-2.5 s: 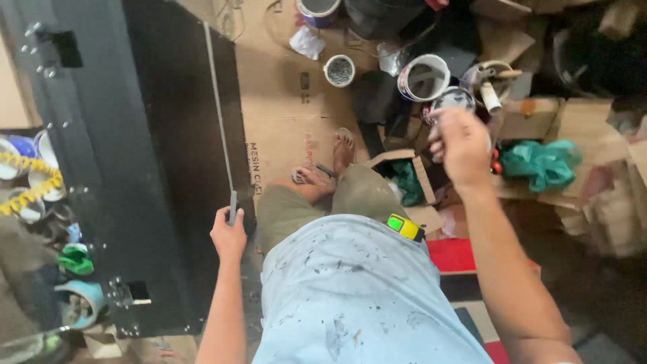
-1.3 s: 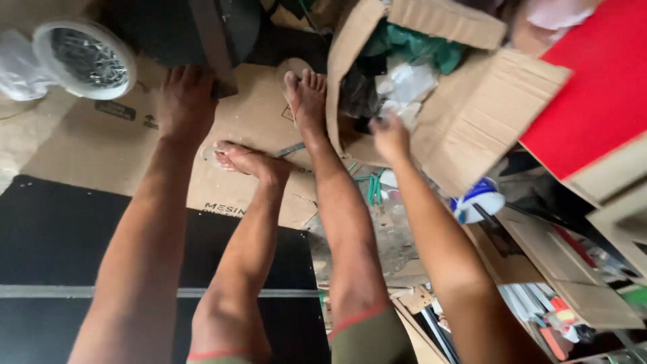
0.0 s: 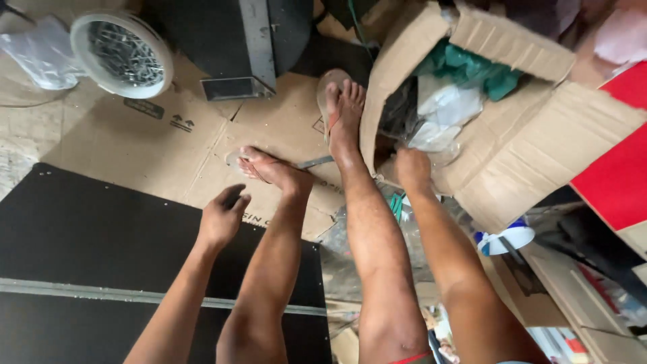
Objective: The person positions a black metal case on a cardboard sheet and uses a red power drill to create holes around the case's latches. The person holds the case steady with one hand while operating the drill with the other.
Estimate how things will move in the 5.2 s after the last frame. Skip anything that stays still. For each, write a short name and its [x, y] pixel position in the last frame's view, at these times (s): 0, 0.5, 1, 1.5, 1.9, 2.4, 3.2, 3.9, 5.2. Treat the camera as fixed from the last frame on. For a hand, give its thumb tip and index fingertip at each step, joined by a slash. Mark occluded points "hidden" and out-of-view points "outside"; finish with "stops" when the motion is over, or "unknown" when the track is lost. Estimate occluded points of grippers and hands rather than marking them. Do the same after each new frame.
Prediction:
black metal butterfly latch: hidden [400, 228] outside outside outside outside outside outside outside
black metal butterfly latch: [233, 196] [246, 285] outside outside outside outside outside outside outside
left hand: [252, 196]/[246, 187] [260, 284]/[261, 265] outside outside outside outside outside outside outside
right hand: [354, 114]/[363, 112] [388, 233]/[398, 226] outside outside outside outside outside outside outside

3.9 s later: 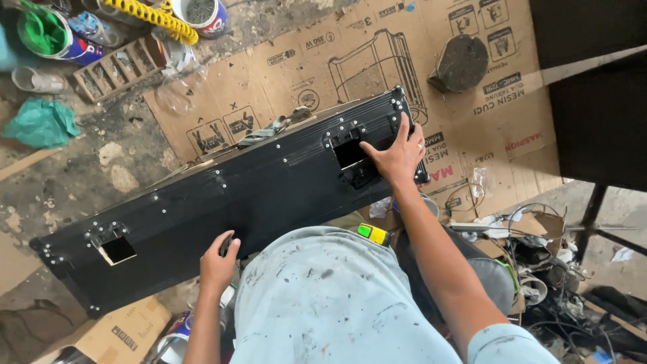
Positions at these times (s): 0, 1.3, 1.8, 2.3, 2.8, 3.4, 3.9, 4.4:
black metal butterfly latch: [361, 174] [348, 156] [348, 150] stops
left hand: [235, 241]/[233, 234] [236, 238]/[237, 230] [235, 235]/[237, 229] [299, 190]/[281, 172] [339, 159]/[303, 127] [335, 158]/[307, 123] [335, 159]/[306, 122] [336, 166]/[306, 118]
right hand: [362, 147]/[403, 117] [334, 168]/[360, 145] [335, 167]/[358, 142] [366, 147]/[400, 106] [367, 141]/[406, 100] [365, 139]/[408, 97] [365, 140]/[407, 95] [367, 171]/[385, 119]

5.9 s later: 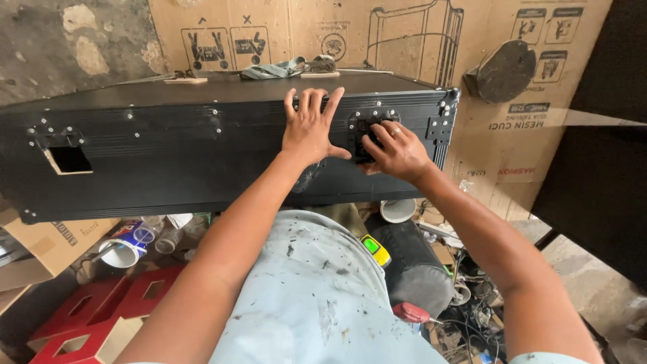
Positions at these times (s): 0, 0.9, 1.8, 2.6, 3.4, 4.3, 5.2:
black metal butterfly latch: [368, 143] [371, 141] [374, 139] [382, 135] [373, 138] [381, 133] [379, 134]
right hand: [358, 159]/[367, 138] [364, 153]/[382, 138] [372, 159]/[387, 140] [386, 156]/[394, 154] [383, 148]/[390, 148] [387, 143]/[390, 148] [380, 141]/[397, 150]

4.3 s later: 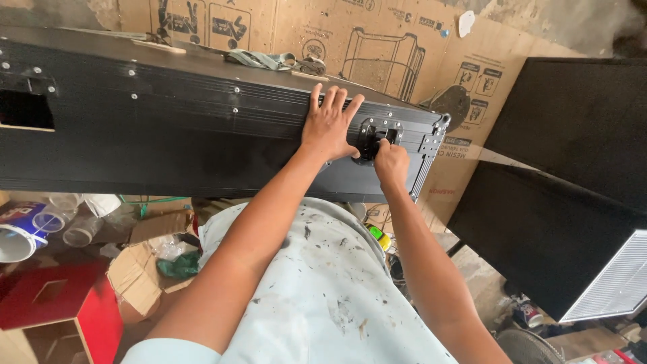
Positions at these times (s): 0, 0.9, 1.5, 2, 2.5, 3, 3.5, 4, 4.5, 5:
left hand: [356, 155]/[359, 99] [357, 155]/[359, 99] [357, 157]/[358, 100] [358, 158]/[358, 100] [358, 159]/[360, 97] [337, 150]/[335, 101] [360, 144]/[343, 96] [361, 145]/[344, 99] [357, 143]/[345, 98] [358, 141]/[345, 93]
right hand: [381, 152]/[381, 157] [376, 149]/[387, 159] [377, 142]/[378, 158] [380, 143]/[374, 156] [368, 159]/[369, 175] [388, 156]/[385, 168] [392, 144]/[439, 134] [390, 146]/[438, 133] [383, 155]/[438, 134] [382, 158]/[438, 132]

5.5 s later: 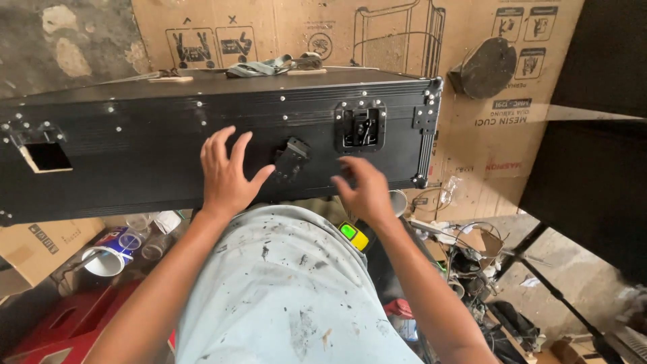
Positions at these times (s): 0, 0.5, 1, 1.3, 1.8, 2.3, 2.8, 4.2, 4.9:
black metal butterfly latch: [290, 159] [278, 166] [155, 190] [38, 198] [31, 152] stops
left hand: [272, 168]/[248, 135] [174, 187]/[149, 171] [121, 198]/[136, 177] [80, 183]/[90, 167] [38, 158]/[36, 152] [39, 161]/[43, 159] [38, 162]/[41, 162] [33, 163]/[36, 164] [32, 164]/[32, 163]
right hand: [336, 176]/[341, 158] [282, 177]/[308, 149] [183, 190]/[196, 184] [78, 222]/[79, 203] [98, 162]/[112, 149] [96, 160]/[108, 154] [92, 158]/[102, 155] [82, 156]/[101, 158] [137, 181]/[148, 173]

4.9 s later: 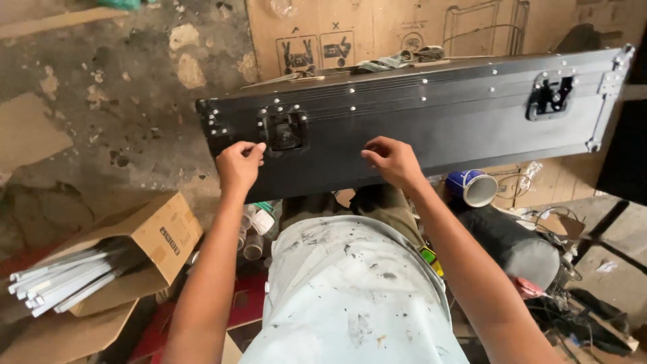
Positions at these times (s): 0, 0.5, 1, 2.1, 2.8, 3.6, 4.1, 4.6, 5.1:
red power drill: [528, 288] [528, 288] [538, 289] [644, 224] outside outside outside outside outside
left hand: [261, 148]/[257, 148] [232, 149]/[224, 152] [365, 111]/[353, 91] [542, 110]/[548, 85] [535, 105]/[557, 86] [536, 106]/[560, 83] [531, 107]/[559, 82] [520, 106]/[538, 44] [530, 117]/[537, 50]
right hand: [361, 155]/[364, 148] [482, 232]/[476, 233] [509, 276]/[533, 288] [629, 259]/[646, 228] outside outside outside outside outside/[637, 94]

